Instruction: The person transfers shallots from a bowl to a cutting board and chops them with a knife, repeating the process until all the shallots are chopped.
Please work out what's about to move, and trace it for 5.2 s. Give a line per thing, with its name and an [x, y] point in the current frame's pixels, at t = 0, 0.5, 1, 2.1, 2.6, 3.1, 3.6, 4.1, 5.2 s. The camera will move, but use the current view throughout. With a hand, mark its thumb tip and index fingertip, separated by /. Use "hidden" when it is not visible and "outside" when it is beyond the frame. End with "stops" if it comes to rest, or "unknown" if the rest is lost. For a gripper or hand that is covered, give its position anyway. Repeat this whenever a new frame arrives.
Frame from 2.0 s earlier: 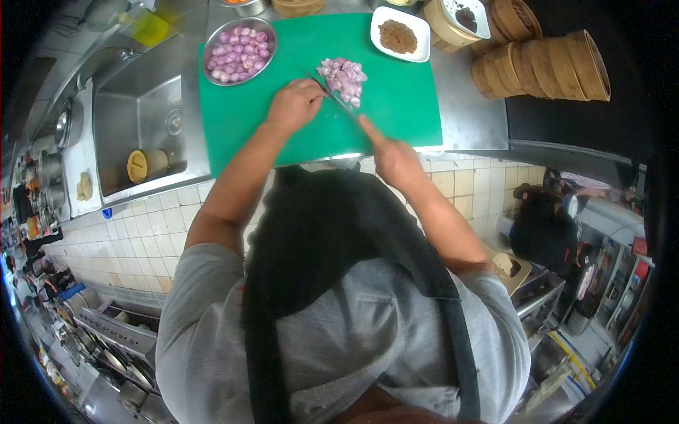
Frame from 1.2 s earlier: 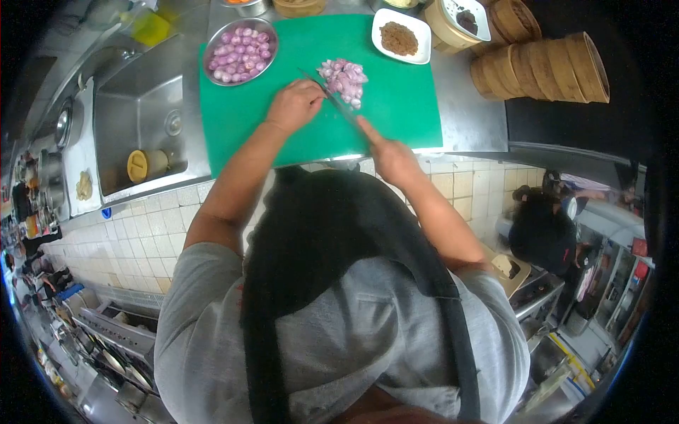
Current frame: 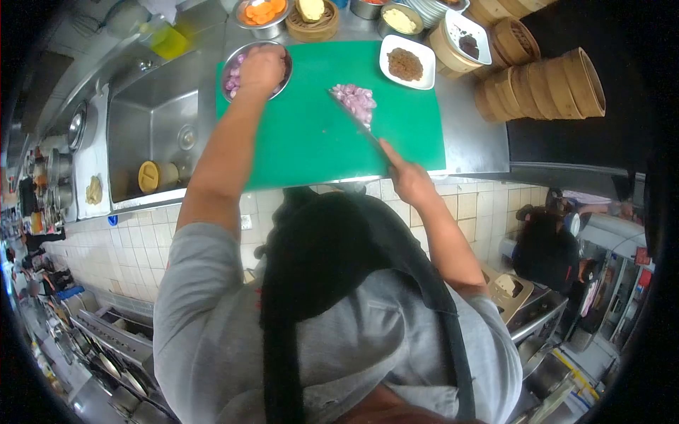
kitchen knife: [359, 123] [359, 125] [349, 132] [346, 128] stops
left hand: [282, 61]/[282, 55] [327, 122]/[327, 119] [327, 122]/[328, 120] [325, 123]/[326, 121] stops
right hand: [393, 168]/[383, 139] [395, 171]/[382, 139] [392, 175]/[370, 145] [390, 176]/[369, 142] [390, 179]/[369, 144] [383, 176]/[363, 143] [393, 179]/[371, 145] [389, 175]/[367, 142] [383, 174]/[364, 142]

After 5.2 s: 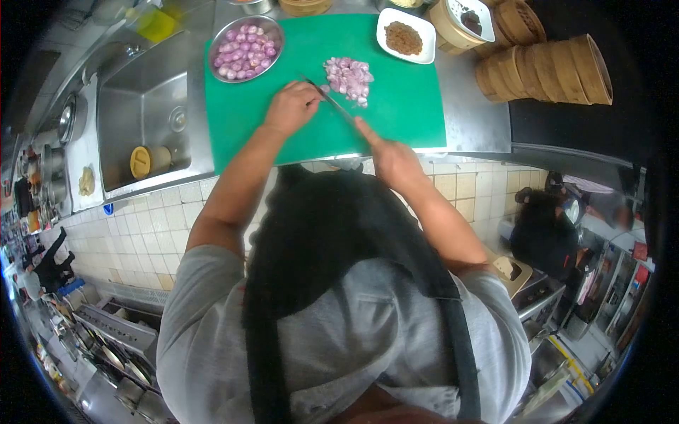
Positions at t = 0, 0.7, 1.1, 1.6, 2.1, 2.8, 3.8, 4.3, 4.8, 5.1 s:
kitchen knife: [337, 105] [340, 106] [337, 107] [335, 118] [354, 98] [353, 100] [338, 101] [337, 101] [337, 105] [346, 99]
left hand: [315, 99]/[318, 97] [315, 100]/[316, 98] [317, 100]/[316, 99] [293, 82]/[295, 77] [253, 41]/[253, 33] [312, 93]/[312, 87] [315, 93]/[315, 90] [314, 94]/[314, 91] [315, 93]/[315, 90] [319, 94]/[321, 91]
right hand: [381, 150]/[360, 117] [388, 156]/[365, 120] [381, 156]/[359, 120] [380, 160]/[362, 130] [388, 146]/[378, 116] [386, 149]/[377, 117] [389, 151]/[365, 118] [385, 149]/[361, 115] [382, 152]/[360, 117] [383, 144]/[370, 114]

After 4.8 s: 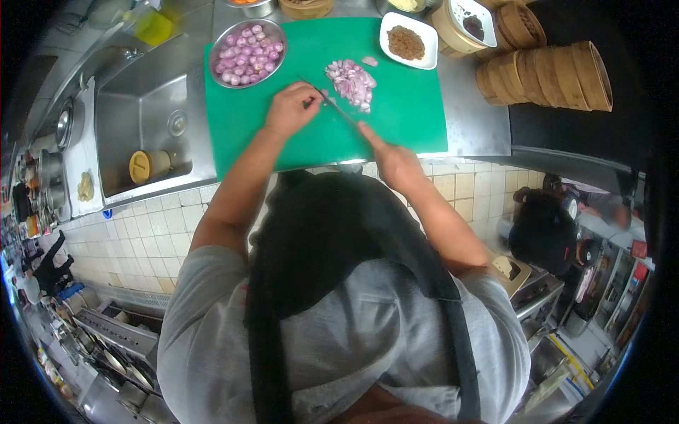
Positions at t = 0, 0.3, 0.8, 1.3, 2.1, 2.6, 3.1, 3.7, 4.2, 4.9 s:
kitchen knife: [341, 111] [349, 105] [342, 107] [343, 107] [350, 107] [347, 110] [345, 126] [345, 106] [355, 98] [347, 112]
left hand: [319, 99]/[319, 96] [323, 100]/[324, 96] [322, 97]/[321, 97] [320, 99]/[321, 97] [321, 100]/[323, 96] [320, 99]/[322, 97] [261, 66]/[262, 55] [242, 68]/[238, 56] [325, 105]/[324, 98] [321, 102]/[320, 100]
right hand: [385, 158]/[363, 123] [386, 150]/[374, 120] [391, 158]/[369, 123] [389, 155]/[369, 122] [390, 153]/[374, 121] [387, 153]/[369, 123] [386, 166]/[372, 137] [381, 147]/[370, 117] [388, 144]/[378, 112] [399, 166]/[375, 132]

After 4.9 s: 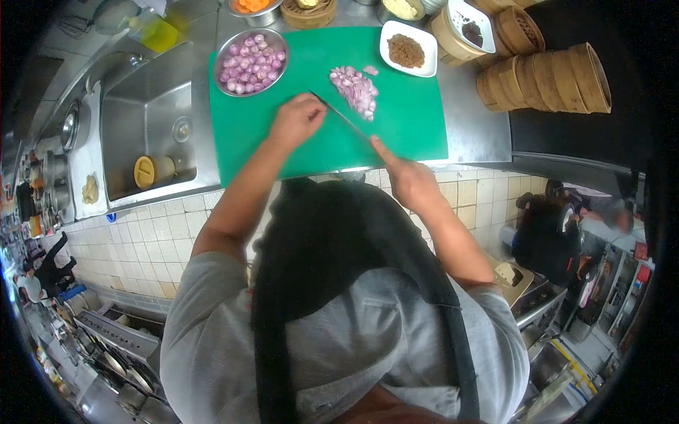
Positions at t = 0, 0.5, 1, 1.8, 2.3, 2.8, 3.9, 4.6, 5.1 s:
kitchen knife: [348, 121] [346, 122] [344, 120] [350, 115] [351, 120] [358, 124] [363, 123] [352, 118] [349, 115]
right hand: [399, 173]/[376, 140] [392, 167]/[369, 135] [386, 165]/[369, 135] [400, 166]/[377, 133] [395, 166]/[373, 133] [393, 172]/[375, 137] [393, 167]/[376, 135] stops

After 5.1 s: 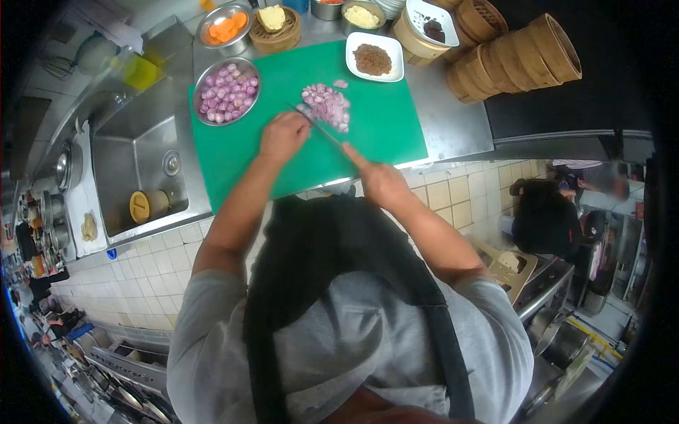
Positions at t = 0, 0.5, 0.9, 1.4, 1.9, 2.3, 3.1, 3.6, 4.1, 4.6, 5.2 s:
kitchen knife: [324, 130] [319, 143] [336, 130] [336, 134] [332, 137] [329, 136] [324, 134] [335, 132] [329, 135] [326, 135] [333, 132]
left hand: [304, 125]/[304, 125] [276, 117]/[276, 112] [214, 99]/[210, 87] [304, 125]/[302, 119] [306, 130]/[308, 128] [307, 130]/[308, 128] [307, 130]/[306, 129] [312, 130]/[313, 126] stops

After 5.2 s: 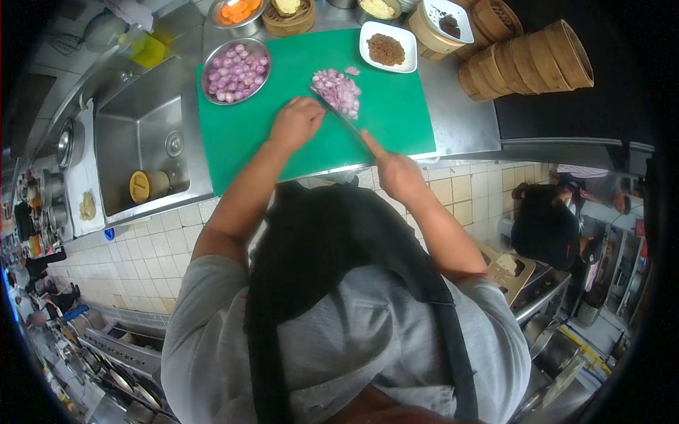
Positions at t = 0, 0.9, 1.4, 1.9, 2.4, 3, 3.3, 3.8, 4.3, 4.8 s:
left hand: [319, 114]/[321, 111] [317, 115]/[319, 113] [317, 115]/[318, 113] [310, 115]/[312, 111] [238, 75]/[235, 63] [317, 121]/[319, 116] stops

